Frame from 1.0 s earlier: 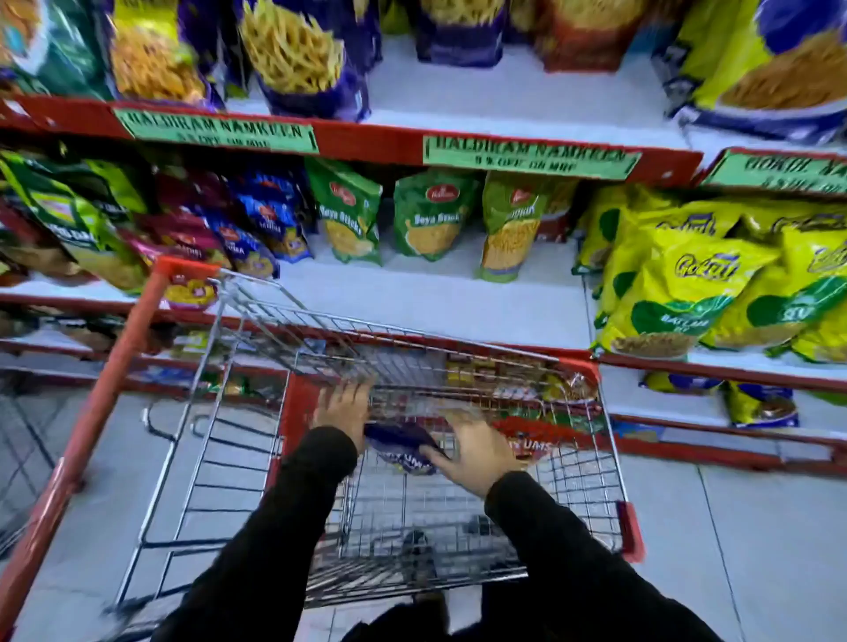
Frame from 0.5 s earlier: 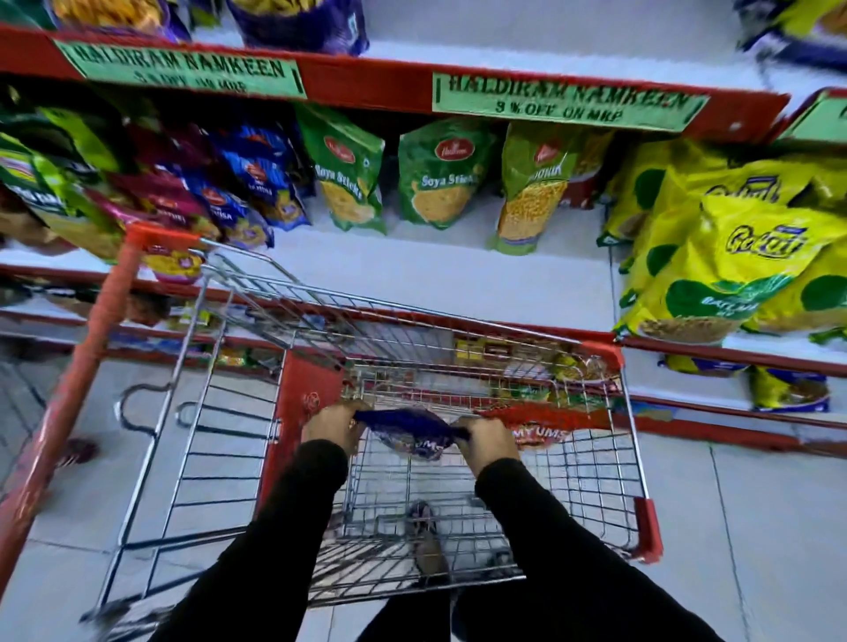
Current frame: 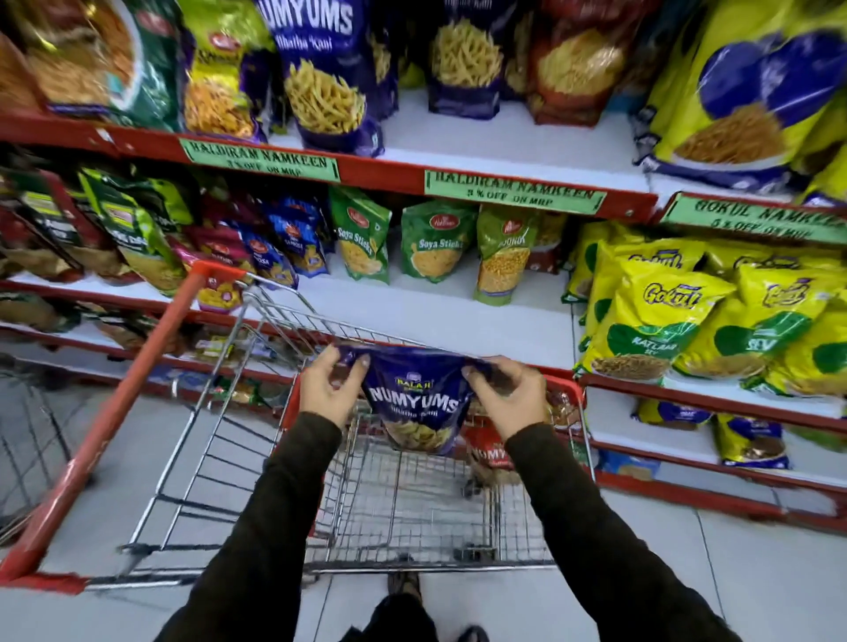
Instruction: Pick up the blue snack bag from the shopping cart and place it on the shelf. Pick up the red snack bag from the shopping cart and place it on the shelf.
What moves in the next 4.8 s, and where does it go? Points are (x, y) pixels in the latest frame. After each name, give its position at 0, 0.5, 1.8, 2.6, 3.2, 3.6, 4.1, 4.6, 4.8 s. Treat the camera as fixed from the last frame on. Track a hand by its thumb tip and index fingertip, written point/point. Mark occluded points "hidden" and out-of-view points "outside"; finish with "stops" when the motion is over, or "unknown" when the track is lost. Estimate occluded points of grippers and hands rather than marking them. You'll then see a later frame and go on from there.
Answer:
blue Numyums snack bag: (416, 400) (477, 131) (466, 32) (454, 47) stops
red Numyums snack bag: (492, 453) (492, 453) (492, 453) (492, 453) (508, 444) (517, 441) (589, 321) (676, 44) (657, 25)
left hand: (368, 360)/(366, 362) outside/(378, 22) (416, 50)/(414, 64) (431, 186)/(441, 170) (458, 448)/(455, 430) (474, 423)/(462, 420) (511, 264)/(514, 262) outside outside
right hand: (463, 373)/(468, 370) (577, 14)/(572, 30) (504, 68)/(487, 89) (547, 199)/(543, 190) (545, 465)/(540, 441) (563, 443)/(561, 438) (657, 286)/(667, 290) outside outside

